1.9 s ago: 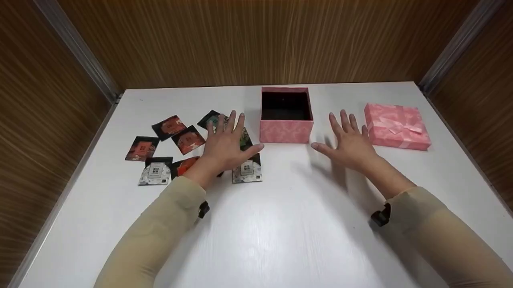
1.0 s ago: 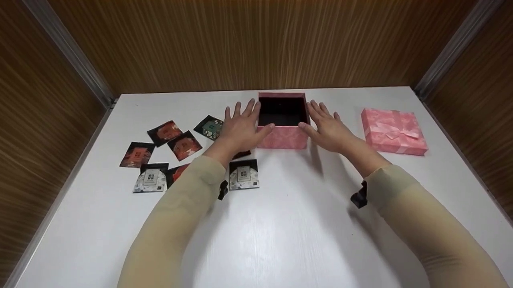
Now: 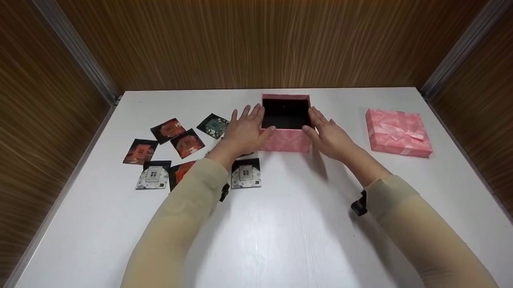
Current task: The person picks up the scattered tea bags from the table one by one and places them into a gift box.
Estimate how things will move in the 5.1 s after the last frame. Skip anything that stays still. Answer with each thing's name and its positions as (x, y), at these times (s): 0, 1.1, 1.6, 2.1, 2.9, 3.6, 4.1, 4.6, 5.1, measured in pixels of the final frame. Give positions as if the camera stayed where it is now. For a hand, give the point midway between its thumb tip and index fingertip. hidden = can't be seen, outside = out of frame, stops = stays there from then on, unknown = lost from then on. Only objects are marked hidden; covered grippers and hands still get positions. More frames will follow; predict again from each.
open pink gift box: hidden (287, 133) (288, 138) (289, 145) (290, 160) (290, 171) stops

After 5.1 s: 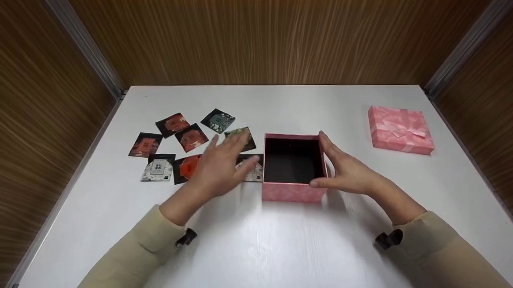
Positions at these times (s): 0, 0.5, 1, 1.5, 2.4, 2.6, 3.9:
red and black tea bag: (145, 145) (145, 145) (145, 144) (146, 144) (146, 143) (145, 144) (203, 117)
left hand: (256, 141) (158, 113) (148, 131) (150, 137) (146, 137) (145, 137) (204, 112)

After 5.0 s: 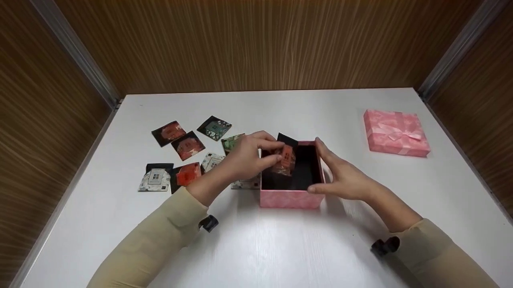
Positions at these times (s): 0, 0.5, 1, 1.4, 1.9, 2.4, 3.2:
red and black tea bag: (285, 155) (296, 166) (300, 169) (301, 172) (301, 173) (300, 174) (297, 176)
left hand: (287, 149) (302, 158) (305, 162) (304, 165) (301, 171) (297, 172) (276, 132)

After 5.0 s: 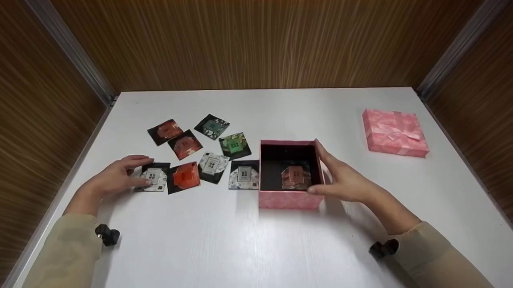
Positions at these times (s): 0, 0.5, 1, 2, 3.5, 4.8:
white and black tea bag: (152, 177) (151, 175) (151, 173) (151, 170) (183, 138) (283, 143)
left hand: (159, 169) (159, 168) (158, 166) (156, 163) (186, 133) (283, 140)

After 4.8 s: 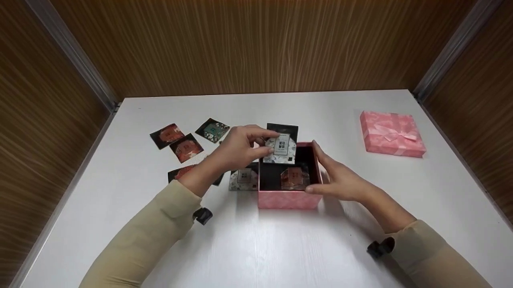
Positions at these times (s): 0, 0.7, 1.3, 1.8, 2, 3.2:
white and black tea bag: (281, 144) (292, 164) (298, 172) (297, 175) stops
left hand: (281, 142) (296, 159) (301, 165) (300, 168) (299, 170) (286, 136)

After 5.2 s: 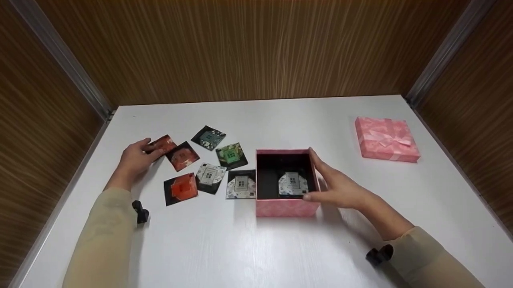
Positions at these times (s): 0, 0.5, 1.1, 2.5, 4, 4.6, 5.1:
red and black tea bag: (160, 146) (155, 155) (153, 158) (166, 132) (278, 161) (293, 171) (295, 173)
left hand: (161, 143) (158, 150) (158, 150) (169, 125) (283, 158) (299, 169) (300, 175)

